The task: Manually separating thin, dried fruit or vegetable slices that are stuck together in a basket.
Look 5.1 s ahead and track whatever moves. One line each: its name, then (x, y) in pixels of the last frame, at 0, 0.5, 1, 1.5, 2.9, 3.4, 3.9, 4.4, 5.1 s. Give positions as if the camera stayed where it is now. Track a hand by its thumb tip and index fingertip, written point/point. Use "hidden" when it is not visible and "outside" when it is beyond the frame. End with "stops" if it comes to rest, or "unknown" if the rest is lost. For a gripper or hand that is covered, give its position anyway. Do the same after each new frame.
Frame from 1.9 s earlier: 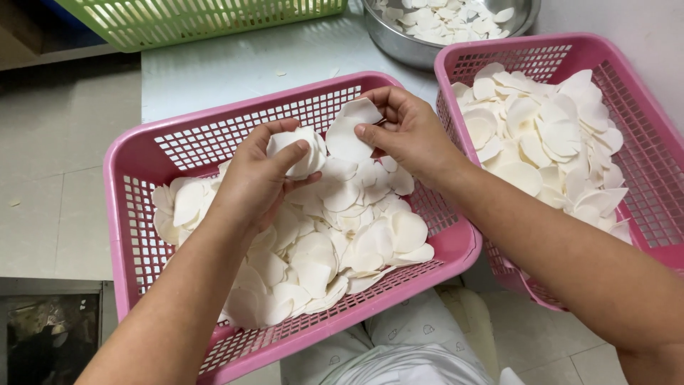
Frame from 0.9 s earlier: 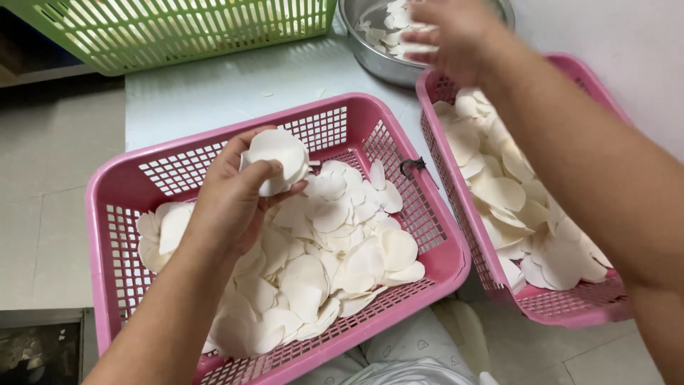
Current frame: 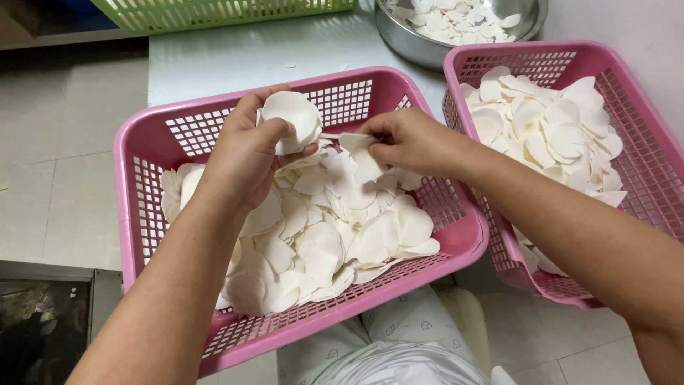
stack of white slices: (291, 121) (324, 151) (333, 158) (339, 152) (373, 147) (578, 122) hidden hidden hidden
clump of white slices: (361, 155) (359, 110) (357, 113) (356, 115) hidden hidden hidden hidden hidden
left hand: (291, 130)/(291, 97) (331, 132)/(329, 118) (341, 161)/(341, 130) (338, 160)/(337, 140) (380, 170)/(364, 79) (343, 127)/(327, 63) (316, 132)/(314, 78) (313, 149)/(316, 90) (331, 201)/(333, 193)
right hand: (370, 151)/(352, 150) (360, 132)/(354, 102) (355, 136)/(352, 115) (357, 132)/(349, 115) (385, 103)/(349, 117) (598, 64)/(575, 97) (424, 132)/(415, 108) (365, 210)/(357, 185) (374, 156)/(357, 151)

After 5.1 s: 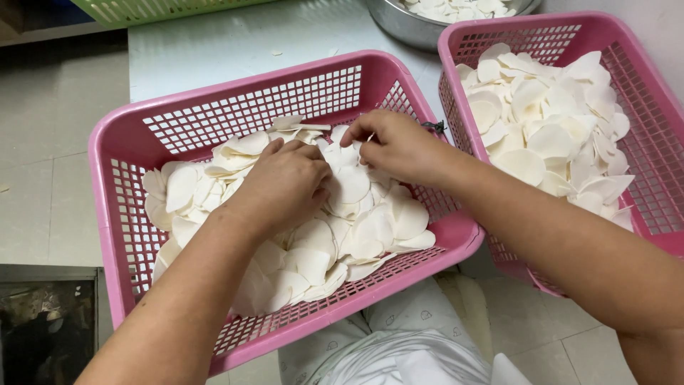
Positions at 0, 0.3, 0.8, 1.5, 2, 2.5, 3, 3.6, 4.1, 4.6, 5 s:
stack of white slices: hidden hidden hidden hidden hidden (333, 125) (349, 129) (345, 141) (336, 130) (323, 134) (315, 137)
small white slice fragment: hidden hidden (345, 144) (421, 7) hidden hidden hidden hidden hidden hidden hidden
left hand: (322, 196)/(324, 187) (321, 189)/(323, 186) (330, 144)/(335, 141) (339, 209)/(357, 187) (339, 195)/(344, 188) (328, 137)/(332, 127) (312, 141)/(325, 107) (335, 136)/(335, 127) (308, 148)/(321, 107) (321, 144)/(305, 108) (309, 138)/(297, 103)
right hand: (364, 147)/(347, 142) (360, 131)/(346, 123) (353, 155)/(334, 136) (418, 25)/(410, 17) (407, 54)/(398, 24) (354, 101)/(325, 129) (371, 127)/(346, 102) (360, 160)/(335, 113) (356, 140)/(342, 92) (355, 122)/(343, 95) (343, 135)/(340, 102)

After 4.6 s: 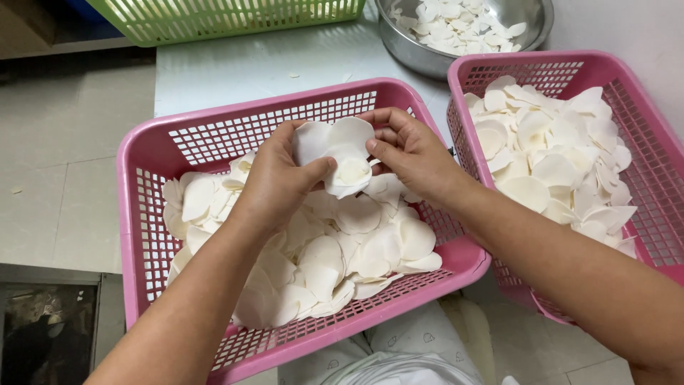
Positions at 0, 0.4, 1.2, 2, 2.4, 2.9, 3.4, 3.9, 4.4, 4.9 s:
stack of white slices: (337, 154) (330, 157) (320, 155) (280, 127) (282, 130) (306, 146) (280, 126) (288, 134) (309, 145) (294, 133)
thin white slice: hidden hidden hidden hidden hidden hidden hidden (338, 161) (353, 164) (345, 152)
left hand: (335, 164)/(321, 129) (324, 158)/(314, 125) (314, 154)/(308, 129) (292, 124)/(276, 114) (293, 127)/(276, 114) (294, 119)/(303, 126) (291, 128)/(278, 110) (294, 137)/(281, 115) (326, 149)/(303, 121) (310, 136)/(283, 104)
right hand: (368, 145)/(358, 118) (356, 156)/(355, 125) (384, 96)/(389, 79) (365, 195)/(345, 176) (369, 195)/(354, 181) (343, 162)/(319, 127) (350, 237)/(341, 195) (361, 150)/(348, 144) (351, 135)/(342, 126) (348, 156)/(348, 122)

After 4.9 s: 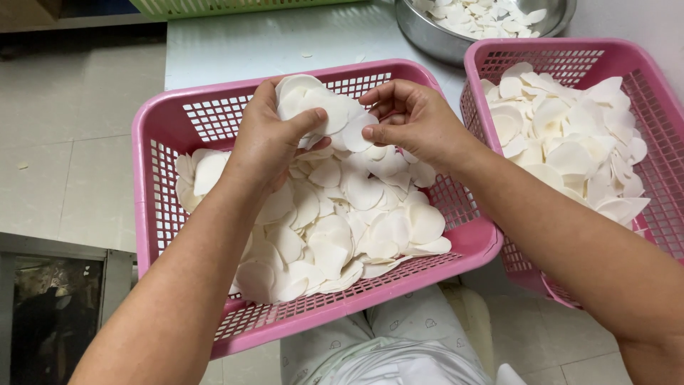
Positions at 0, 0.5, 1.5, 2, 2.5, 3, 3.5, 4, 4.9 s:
stack of white slices: (310, 109) (294, 98) (302, 103) (325, 119) (320, 114) (320, 112) (315, 110) (302, 104) (334, 119)
thin white slice: (360, 132) (368, 118) hidden hidden hidden hidden hidden hidden hidden
thin white slice: hidden hidden (358, 177) (360, 123) (357, 115) hidden hidden hidden hidden
clump of white slices: hidden hidden hidden hidden hidden hidden (372, 163) (362, 123) hidden
left hand: (326, 112)/(299, 79) (301, 106)/(287, 75) (314, 108)/(297, 78) (334, 105)/(326, 92) (325, 131)/(320, 91) (333, 115)/(311, 85) (328, 116)/(307, 84) (310, 116)/(293, 72) (348, 127)/(324, 85)
right hand: (363, 135)/(364, 101) (372, 114)/(377, 94) (356, 175)/(350, 179) (370, 114)/(369, 99) (370, 107)/(371, 90) (382, 162)/(364, 134) (376, 168)/(365, 148) (366, 107)/(366, 87) (355, 137)/(365, 85)

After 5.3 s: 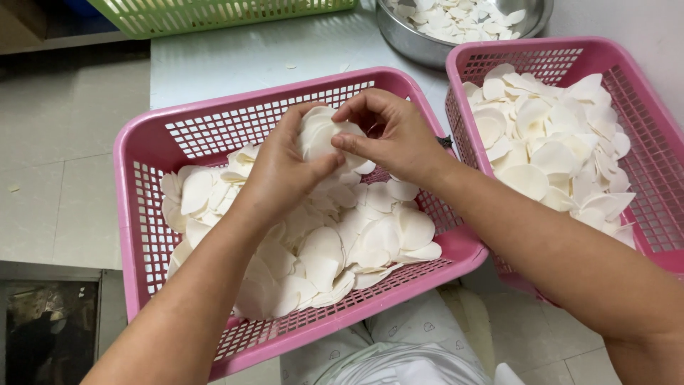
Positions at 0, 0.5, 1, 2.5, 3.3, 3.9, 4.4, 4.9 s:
stack of white slices: (326, 137) (329, 137) (314, 121) (642, 112) hidden hidden hidden hidden
stack of white slices: hidden hidden hidden (344, 217) (345, 137) (350, 137) stops
left hand: (348, 161)/(328, 108) (339, 157)/(322, 107) (327, 138)/(305, 83) (345, 213)/(344, 214) (338, 147)/(335, 136) (348, 156)/(341, 116) (338, 145)/(341, 116) (300, 116)/(309, 115)
right hand: (329, 143)/(336, 115) (409, 2)/outside (321, 143)/(308, 112) (649, 119)/(638, 84) (381, 116)/(350, 148) (365, 127)/(342, 120) (369, 112)/(343, 117) (356, 129)/(341, 124)

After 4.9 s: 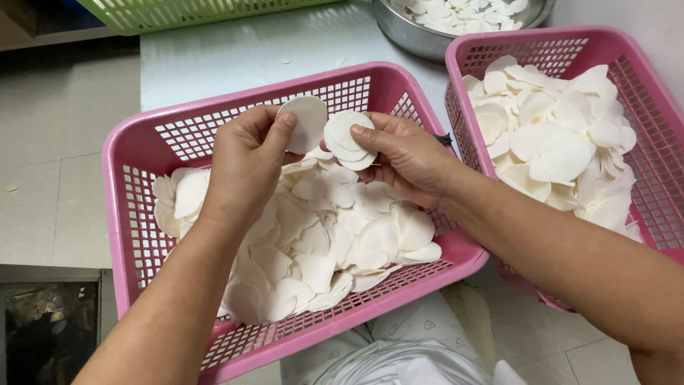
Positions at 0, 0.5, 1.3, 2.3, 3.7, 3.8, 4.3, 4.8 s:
stack of white slices: (349, 139) (342, 144) (333, 146) (331, 140) (422, 87) (489, 66) hidden hidden
stack of white slices: hidden hidden hidden hidden hidden hidden (326, 193) (320, 161)
left hand: (291, 117)/(301, 115) (349, 161)/(339, 122) (326, 143)/(329, 134) (326, 146)/(326, 128) (337, 208)/(349, 187) (315, 235)/(336, 221) (330, 185)/(334, 187) (310, 134)/(325, 129)
right hand: (350, 129)/(335, 123) (351, 126)/(343, 112) (349, 131)/(336, 123) (350, 131)/(338, 108) (430, 73)/(432, 37) (506, 44)/(527, 46) (486, 115)/(469, 84) (330, 165)/(329, 122)

